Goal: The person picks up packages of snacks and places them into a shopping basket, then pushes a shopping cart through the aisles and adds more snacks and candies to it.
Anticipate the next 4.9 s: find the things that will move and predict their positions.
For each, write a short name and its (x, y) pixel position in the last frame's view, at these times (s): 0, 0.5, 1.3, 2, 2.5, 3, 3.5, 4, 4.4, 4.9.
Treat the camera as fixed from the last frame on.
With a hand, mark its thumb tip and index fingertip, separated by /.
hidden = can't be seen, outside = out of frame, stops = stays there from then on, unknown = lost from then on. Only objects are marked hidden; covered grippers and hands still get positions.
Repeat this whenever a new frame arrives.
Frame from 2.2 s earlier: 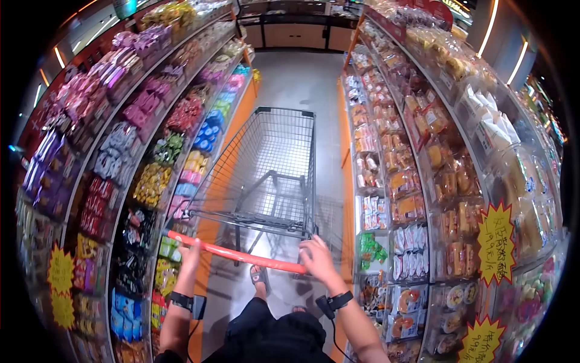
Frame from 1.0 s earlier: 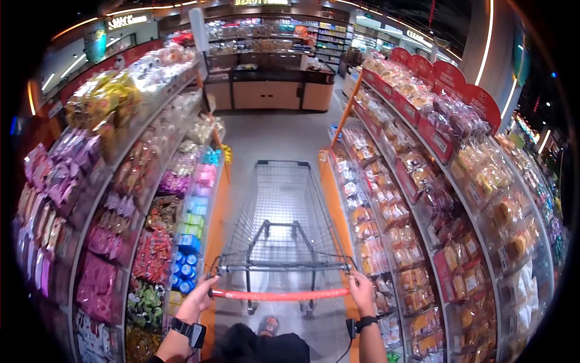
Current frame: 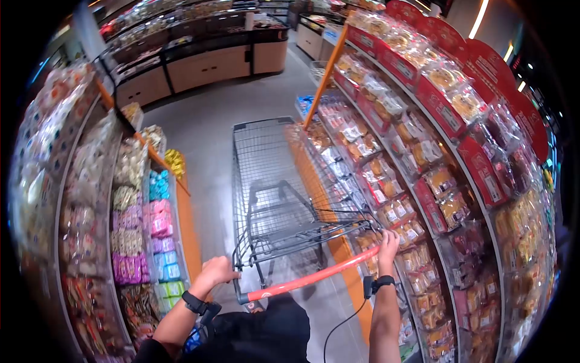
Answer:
wire shopping cart with red handle: (285, 207) (299, 190) (294, 220) (296, 266) (301, 256) (305, 251) (308, 246) (324, 244) (323, 230) (302, 203)
left hand: (239, 276)/(227, 278) (248, 253)/(233, 257) (254, 243)/(251, 239) (251, 255)/(248, 256) (247, 222)/(248, 214) (263, 217)/(263, 207) (262, 219)/(257, 215) (266, 221)/(257, 225) (269, 210)/(263, 214) (259, 185)/(252, 191)
right hand: (384, 234)/(383, 232) (360, 226)/(386, 215) (346, 272)/(355, 277) (347, 320)/(356, 323) (361, 321)/(369, 322) (371, 327)/(374, 329) (381, 326)/(379, 330) (388, 322)/(388, 325) (394, 307)/(392, 313) (375, 291)/(385, 294)

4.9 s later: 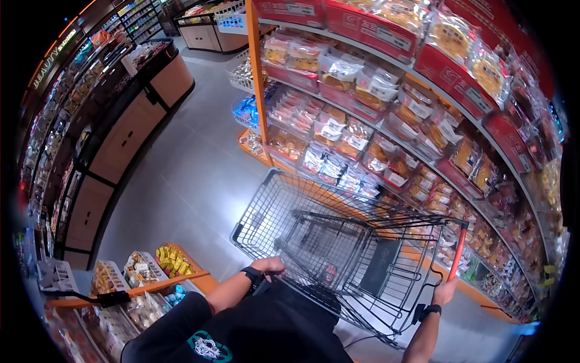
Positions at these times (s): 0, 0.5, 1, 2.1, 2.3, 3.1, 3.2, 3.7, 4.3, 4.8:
wire shopping cart with red handle: (340, 254) (315, 240) (322, 244) (285, 214) (286, 212) (309, 223) (312, 224) (321, 233) (322, 239) (335, 240)
left hand: (286, 265)/(283, 273) (260, 246)/(254, 252) (262, 216)/(255, 221) (222, 202)/(220, 205) (223, 203)/(220, 206) (271, 194)/(269, 189) (276, 198)/(273, 193) (290, 207)/(286, 202) (285, 213)/(284, 212) (287, 223)/(286, 226)
right hand: (444, 281)/(453, 279) (424, 278)/(434, 277) (423, 273)/(434, 271) (395, 269)/(412, 262) (392, 266)/(409, 260) (399, 267)/(419, 262) (400, 267)/(421, 263) (404, 271)/(423, 267) (407, 293)/(424, 287) (391, 338)/(407, 332)

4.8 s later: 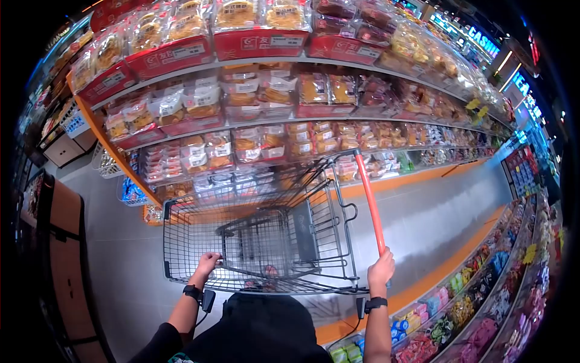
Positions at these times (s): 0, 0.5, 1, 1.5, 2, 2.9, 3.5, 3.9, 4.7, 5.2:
wire shopping cart with red handle: (263, 236) (285, 242) (337, 250) (374, 240) (392, 216) (414, 198) (432, 197) (443, 193) (445, 187) (452, 181)
left hand: (218, 254)/(220, 257) (233, 270)/(234, 272) (272, 288)/(262, 289) (304, 272)/(298, 278) (331, 245)/(328, 252) (379, 227)/(373, 228) (406, 209)/(401, 209) (439, 187)/(436, 186) (434, 180)/(431, 180) (430, 160)/(428, 156)
right hand: (379, 263)/(387, 248) (391, 274)/(402, 261) (420, 269)/(433, 254) (438, 254)/(445, 245) (451, 234)/(456, 228) (464, 202)/(467, 198) (467, 199)/(466, 199) (478, 194)/(478, 194) (482, 192)/(483, 192) (485, 188)/(486, 189)

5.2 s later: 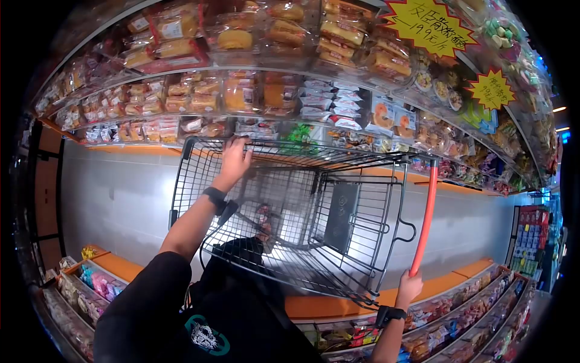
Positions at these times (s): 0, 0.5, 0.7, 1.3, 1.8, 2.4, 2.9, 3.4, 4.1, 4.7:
wire shopping cart with red handle: (295, 216) (319, 208) (326, 207) (365, 216) (378, 233) (399, 243) (424, 247) (431, 240) (422, 228) (409, 220)
left hand: (251, 151)/(249, 141) (271, 152)/(267, 138) (276, 152)/(271, 138) (309, 167)/(302, 140) (325, 176)/(309, 151) (348, 193)/(341, 166) (385, 206)/(376, 187) (397, 196)/(391, 190) (385, 184)/(374, 174) (369, 175)/(357, 167)
right hand: (410, 271)/(414, 272) (416, 273)/(420, 277) (419, 272)/(423, 276) (439, 263)/(441, 266) (440, 265)/(441, 267) (454, 265)/(455, 267) (464, 265)/(465, 267) (469, 261)/(470, 262) (467, 249)/(469, 250) (462, 247)/(463, 248)

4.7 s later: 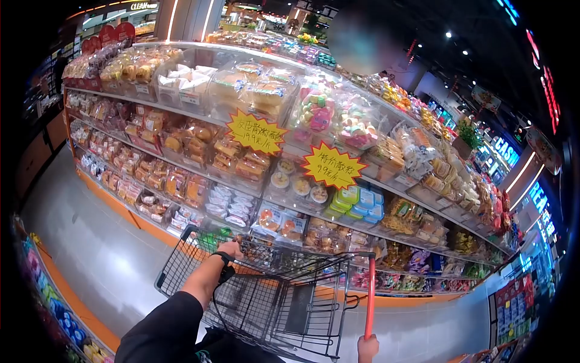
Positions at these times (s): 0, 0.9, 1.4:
left hand: (240, 256)/(235, 251) (329, 157)/(329, 132) (337, 149)/(331, 120)
right hand: (364, 339)/(368, 340) (364, 158)/(380, 149) (373, 121)/(395, 136)

